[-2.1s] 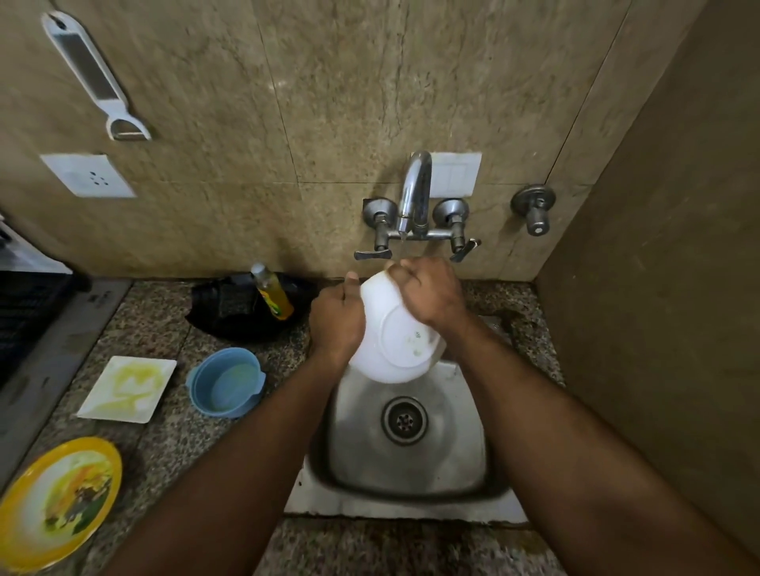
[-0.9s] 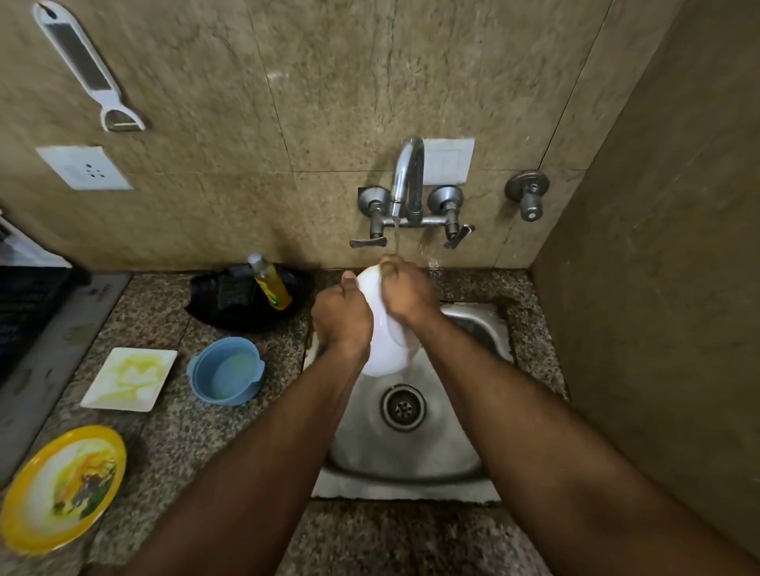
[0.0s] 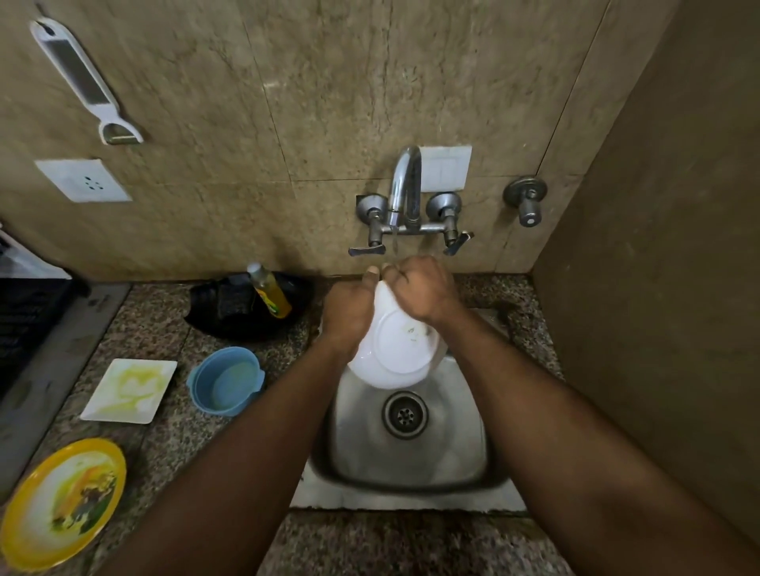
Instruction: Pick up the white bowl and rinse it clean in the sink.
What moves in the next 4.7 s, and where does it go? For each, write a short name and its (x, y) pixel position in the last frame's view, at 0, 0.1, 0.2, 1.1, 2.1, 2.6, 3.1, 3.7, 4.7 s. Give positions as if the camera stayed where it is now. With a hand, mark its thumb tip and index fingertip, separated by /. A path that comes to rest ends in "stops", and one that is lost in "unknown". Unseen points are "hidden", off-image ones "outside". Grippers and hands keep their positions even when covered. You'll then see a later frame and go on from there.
white bowl: (393, 337) (394, 332) (392, 327) (387, 328) (410, 335) (398, 317) (422, 318) (430, 302) (411, 304)
left hand: (372, 266)/(380, 287) (378, 261)/(386, 285) (375, 258)/(384, 285) (339, 280)/(358, 303) (418, 279)/(425, 263) (393, 269)/(396, 287) (427, 303)/(406, 284) (427, 293)/(418, 283) (374, 301)/(376, 311)
right hand: (389, 262)/(399, 286) (396, 254)/(401, 276) (395, 254)/(395, 267) (394, 272)/(392, 288) (429, 269)/(415, 281) (419, 271)/(413, 266) (419, 282)/(420, 296) (432, 284)/(432, 292) (433, 360)/(421, 343)

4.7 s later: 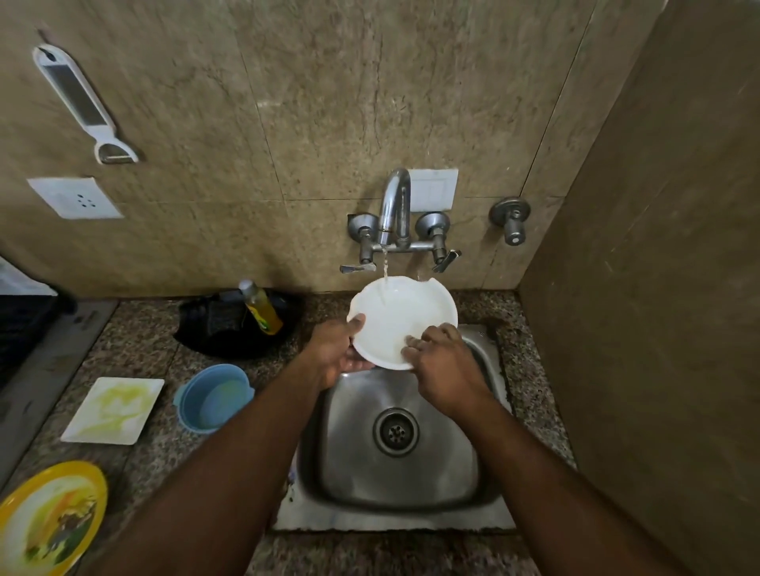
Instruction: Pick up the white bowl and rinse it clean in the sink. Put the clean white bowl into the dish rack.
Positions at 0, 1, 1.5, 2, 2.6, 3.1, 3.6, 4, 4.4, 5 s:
white bowl: (401, 321) (383, 312) (389, 304) (388, 294) (389, 285) (388, 286) (373, 343) (287, 318) (160, 318) (25, 330)
left hand: (365, 318)/(367, 328) (343, 316)/(344, 300) (347, 310)/(348, 291) (346, 305)/(347, 282) (347, 303)/(346, 277) (345, 306)/(343, 281) (334, 358)/(339, 348) (233, 339)/(233, 324) (92, 350)/(90, 314) outside
right hand: (423, 376)/(412, 359) (431, 301)/(437, 271) (436, 303)/(432, 289) (440, 297)/(433, 277) (449, 292)/(435, 264) (447, 294)/(436, 259) (418, 345)/(413, 332) (345, 316)/(328, 336) (186, 309)/(183, 306) (26, 319)/(46, 308)

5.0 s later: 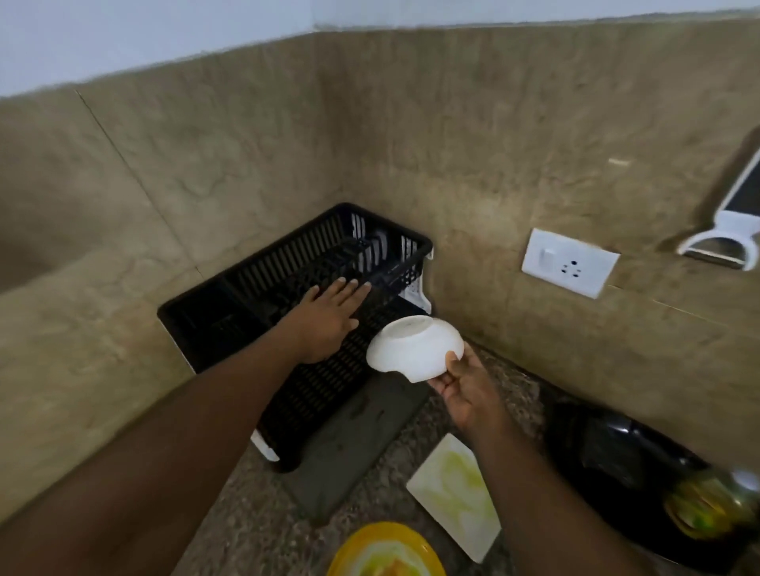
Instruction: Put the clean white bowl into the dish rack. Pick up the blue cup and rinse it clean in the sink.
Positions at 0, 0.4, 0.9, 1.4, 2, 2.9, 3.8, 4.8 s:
white bowl: (414, 347) (386, 322) (383, 327) (379, 331) (368, 325) stops
left hand: (354, 317)/(364, 281) (357, 316)/(369, 280) (358, 315)/(369, 281) (357, 315)/(369, 281) (408, 388)/(408, 355) outside/(559, 548) outside outside
right hand: (445, 356)/(451, 344) (393, 320)/(401, 308) (385, 318)/(389, 315) (385, 323)/(389, 320) (429, 402)/(425, 391) outside outside outside

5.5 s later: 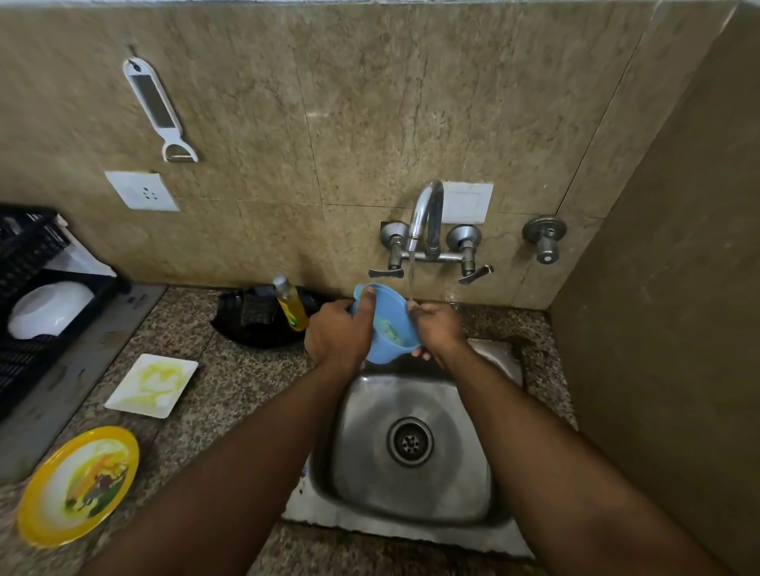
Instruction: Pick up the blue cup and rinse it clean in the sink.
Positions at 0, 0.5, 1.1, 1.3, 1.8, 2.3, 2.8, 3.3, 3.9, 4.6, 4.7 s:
blue plastic cup: (387, 324) (389, 311) (393, 342) (393, 336) (394, 344) (392, 340) (389, 338) (391, 334) (386, 334) (392, 339) (397, 337)
left hand: (369, 285)/(357, 325) (372, 289)/(365, 296) (376, 300)/(366, 325) (389, 324)/(373, 313) (377, 337)/(381, 324) (369, 340)/(371, 331) (363, 337)/(362, 334) (361, 332)/(363, 327) (366, 328)/(374, 322) (378, 322)/(378, 319) (383, 331)/(380, 321)
right hand: (411, 306)/(406, 323) (417, 316)/(407, 314) (407, 325)/(402, 329) (412, 321)/(412, 342) (415, 319)/(413, 326) (410, 309)/(422, 325) (406, 302)/(415, 316) (411, 297)/(420, 314) (406, 309)/(406, 318) (416, 312)/(418, 324) (421, 310)/(426, 326)

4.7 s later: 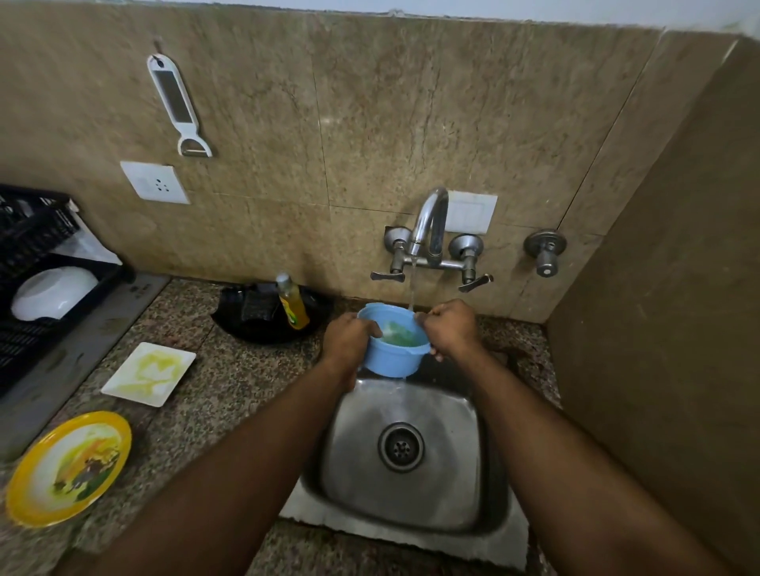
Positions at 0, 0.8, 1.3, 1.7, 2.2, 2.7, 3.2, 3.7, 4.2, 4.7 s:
blue plastic cup: (394, 340) (406, 361) (399, 335) (388, 343) (405, 341) (393, 330) (407, 333) (409, 356) (414, 346) (397, 355)
left hand: (381, 332)/(379, 323) (387, 335)/(397, 332) (382, 322)/(389, 320) (366, 324)/(374, 326) (387, 325)/(392, 333) (381, 337)/(381, 331) (393, 317)/(395, 325) (381, 347)/(390, 363) (400, 377)/(403, 365) (385, 342)/(385, 350)
right hand: (419, 315)/(424, 331) (410, 307)/(425, 328) (421, 313)/(425, 323) (406, 317)/(416, 330) (429, 321)/(426, 331) (420, 346)/(422, 328) (435, 348)/(420, 333) (442, 371)/(423, 349) (451, 379)/(430, 360) (413, 399)/(401, 370)

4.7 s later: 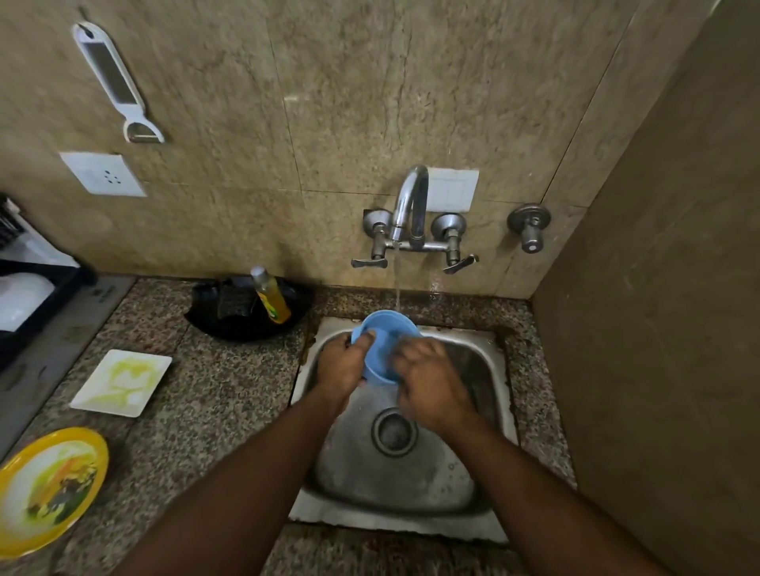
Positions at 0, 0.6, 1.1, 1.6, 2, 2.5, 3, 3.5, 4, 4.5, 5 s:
blue plastic cup: (385, 344) (381, 319) (377, 307) (374, 317) (374, 338) (379, 326) (377, 321) (374, 307) (374, 318) (374, 313) (376, 319)
left hand: (371, 332)/(372, 340) (382, 337)/(360, 310) (357, 310)/(361, 288) (354, 306)/(363, 295) (357, 326)/(361, 330) (368, 342)/(365, 323) (359, 331)/(364, 318) (366, 325)/(355, 308) (356, 336)/(357, 320) (365, 334)/(356, 309) (353, 313)/(361, 308)
right hand: (404, 389)/(390, 360) (391, 360)/(383, 351) (388, 347)/(380, 342) (394, 335)/(383, 315) (395, 370)/(402, 354) (407, 360)/(401, 355) (395, 359)/(405, 330) (397, 340)/(397, 337) (386, 358)/(399, 332) (395, 360)/(403, 352) (368, 366)/(365, 351)

